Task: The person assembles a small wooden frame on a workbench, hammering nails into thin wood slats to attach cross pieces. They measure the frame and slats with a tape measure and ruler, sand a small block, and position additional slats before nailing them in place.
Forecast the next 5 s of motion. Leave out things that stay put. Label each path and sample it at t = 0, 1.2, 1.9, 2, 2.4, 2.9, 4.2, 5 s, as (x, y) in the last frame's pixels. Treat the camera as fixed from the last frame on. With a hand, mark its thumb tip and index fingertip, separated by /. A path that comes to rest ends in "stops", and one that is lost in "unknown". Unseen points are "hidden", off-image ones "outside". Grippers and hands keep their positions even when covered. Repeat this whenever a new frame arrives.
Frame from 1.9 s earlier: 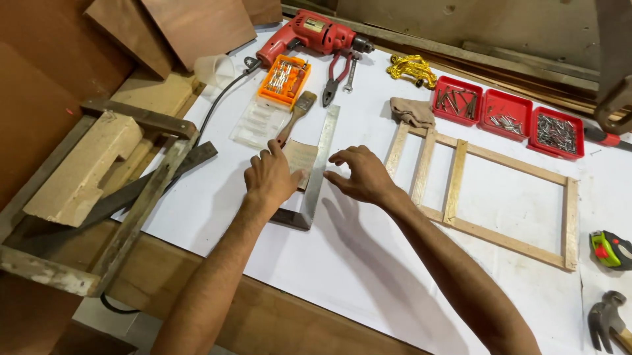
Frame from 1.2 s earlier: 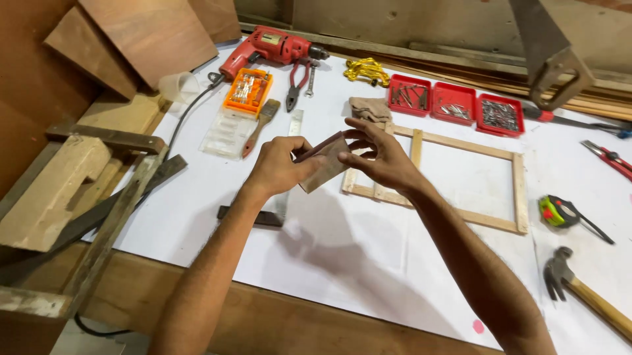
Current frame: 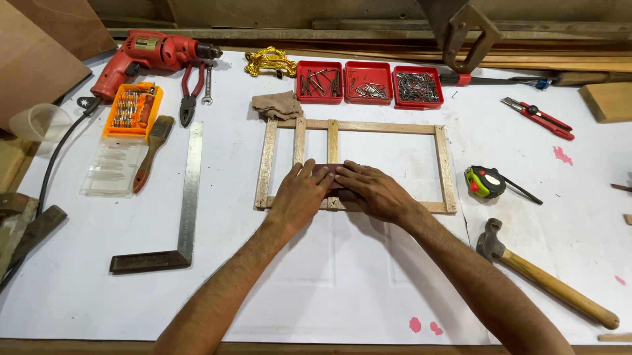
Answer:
folded sandpaper: (331, 177) (335, 186) (335, 155) (334, 162) (334, 185) (335, 149) (347, 166) (268, 174)
left hand: (318, 188)/(327, 173) (317, 200)/(328, 185) (318, 170)/(331, 152) (320, 177)/(330, 161) (318, 199)/(329, 182) (317, 162)/(329, 151) (326, 183)/(341, 165) (245, 194)/(232, 163)
right hand: (343, 197)/(336, 178) (348, 206)/(337, 187) (364, 168)/(340, 155) (363, 178)/(340, 163) (347, 207)/(339, 183) (359, 159)/(340, 150) (372, 180)/(352, 165) (290, 170)/(290, 151)

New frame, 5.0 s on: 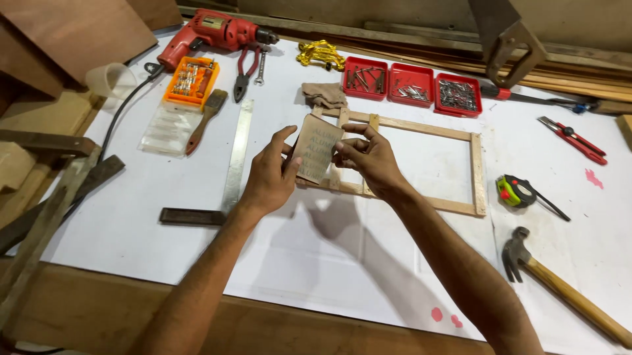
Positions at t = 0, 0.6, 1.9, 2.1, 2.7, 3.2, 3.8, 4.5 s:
folded sandpaper: (316, 150) (256, 145) (266, 157) stops
black and green tape measure: (515, 191) (515, 191) (515, 191) (515, 191) (515, 191) (514, 187) (498, 179) (417, 174)
left hand: (300, 159)/(293, 129) (246, 148)/(234, 127) (273, 159)/(261, 136) (336, 159)/(331, 136) (506, 199)/(508, 179) (502, 192)/(512, 167) (492, 176)/(495, 163) (353, 166)/(348, 163)
right hand: (342, 145)/(342, 129) (277, 147)/(273, 130) (314, 164)/(312, 152) (366, 168)/(367, 155) (529, 207)/(536, 192) (508, 201)/(530, 170) (493, 188)/(506, 167) (402, 179)/(401, 169)

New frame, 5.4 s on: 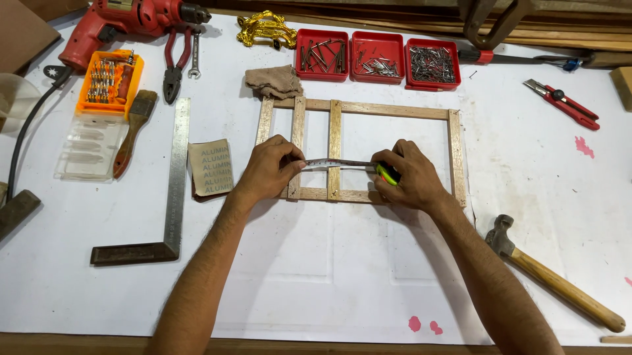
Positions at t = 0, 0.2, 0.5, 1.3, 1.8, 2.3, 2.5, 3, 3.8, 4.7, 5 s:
folded sandpaper: (210, 169) (210, 169) (210, 169) (210, 169) (210, 169) (210, 169) (210, 169) (205, 159) (221, 157) (136, 214) (136, 214)
black and green tape measure: (388, 173) (387, 173) (387, 157) (364, 120) (369, 114) (231, 225) (224, 244) (242, 240) stops
brown cloth rag: (274, 82) (274, 82) (274, 82) (274, 82) (274, 82) (274, 82) (274, 82) (274, 82) (266, 73) (212, 200) (223, 149)
left hand: (305, 165)/(301, 162) (305, 164)/(301, 162) (301, 150)/(299, 145) (279, 115)/(276, 111) (253, 103)/(252, 96) (180, 215)/(177, 199) (159, 211)/(152, 198) (194, 193)/(185, 178) (222, 151)/(214, 129) (209, 217)/(199, 188) (210, 151)/(207, 130)
right hand: (376, 180)/(376, 163) (375, 180)/(376, 162) (377, 166)/(376, 150) (348, 123)/(349, 117) (347, 140)/(361, 100) (214, 265)/(223, 221) (203, 281)/(209, 236) (212, 199)/(203, 182) (285, 73)/(280, 63) (219, 205)/(210, 186) (227, 148)/(228, 137)

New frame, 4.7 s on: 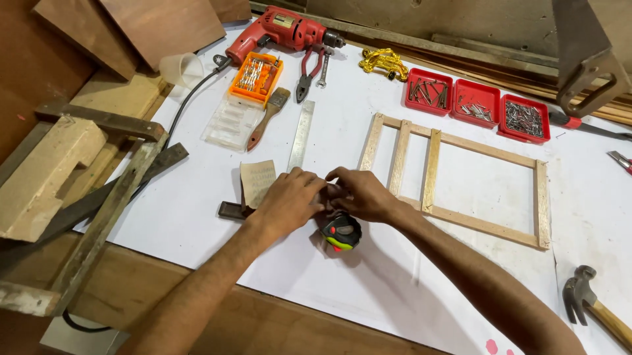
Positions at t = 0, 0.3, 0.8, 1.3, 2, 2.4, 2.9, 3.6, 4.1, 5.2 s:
brown cloth rag: (326, 196) (336, 162) (358, 95) (322, 195) (356, 88) (340, 110) (326, 107) stops
wooden slat frame: (452, 177) (452, 177) (452, 177) (452, 177) (452, 177) (452, 177) (459, 167) (447, 185) (447, 198) (438, 198)
left hand: (324, 209)/(323, 182) (327, 157)/(330, 139) (352, 85)/(353, 74) (307, 194)/(311, 181) (345, 86)/(345, 76) (335, 117)/(332, 91) (416, 191)/(427, 170) (411, 217)/(424, 208) (414, 233)/(424, 222) (434, 136)/(435, 120)
right hand: (334, 202)/(331, 183) (343, 158)/(346, 149) (363, 92)/(362, 80) (335, 195)/(332, 185) (367, 81)/(365, 73) (372, 116)/(376, 102) (457, 207)/(462, 192) (470, 239)/(466, 228) (473, 256)/(468, 243) (466, 143)/(470, 137)

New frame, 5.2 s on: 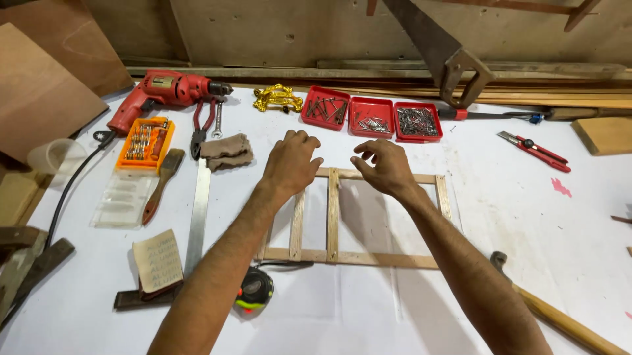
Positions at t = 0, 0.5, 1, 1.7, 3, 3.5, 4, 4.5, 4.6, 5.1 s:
folded sandpaper: (158, 263) (158, 263) (158, 263) (158, 263) (148, 268) (164, 240) (299, 214) (319, 210) (320, 211) (350, 211)
red tray of long nails: (325, 107) (327, 104) (324, 109) (322, 109) (317, 120) stops
left hand: (320, 162)/(317, 147) (312, 126)/(313, 111) (312, 126)/(313, 116) (327, 124)/(332, 119) (147, 269)/(107, 250) (163, 237)/(155, 230) (298, 209)/(295, 198) (322, 204)/(318, 195) (321, 202)/(317, 194) (351, 211)/(347, 200)
right hand: (354, 160)/(357, 153) (334, 124)/(330, 115) (342, 122)/(337, 115) (362, 125)/(359, 127) (171, 257)/(172, 242) (182, 239)/(182, 203) (308, 217)/(308, 197) (374, 270)/(368, 253) (376, 268)/(371, 255) (363, 229)/(369, 182)

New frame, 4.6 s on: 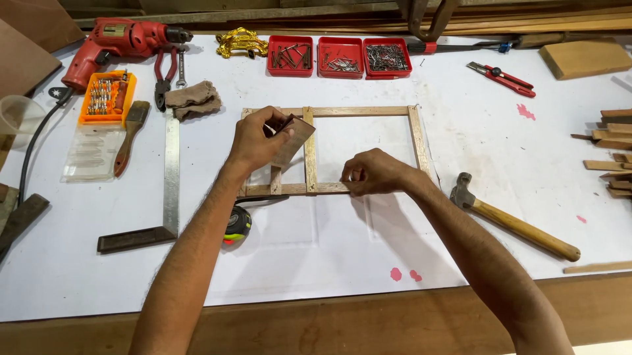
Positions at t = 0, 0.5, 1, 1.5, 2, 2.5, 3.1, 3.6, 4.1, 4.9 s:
folded sandpaper: (292, 141) (320, 134) (318, 110) (311, 151) (315, 167) (310, 139) (314, 176) (315, 140) (317, 169) (315, 133)
left hand: (293, 132)/(288, 124) (320, 134)/(316, 123) (301, 98)/(310, 99) (306, 164)/(316, 148) (305, 179)/(305, 157) (290, 156)/(301, 135) (306, 189)/(309, 173) (301, 147)/(308, 131) (302, 176)/(309, 159) (298, 141)/(310, 127)
right hand: (352, 194)/(347, 182) (334, 152)/(338, 106) (341, 106)/(337, 107) (324, 154)/(313, 154) (329, 174)/(313, 158) (326, 142)/(310, 131) (327, 188)/(317, 170) (321, 151)/(317, 131) (330, 177)/(318, 157) (331, 142)/(314, 124)

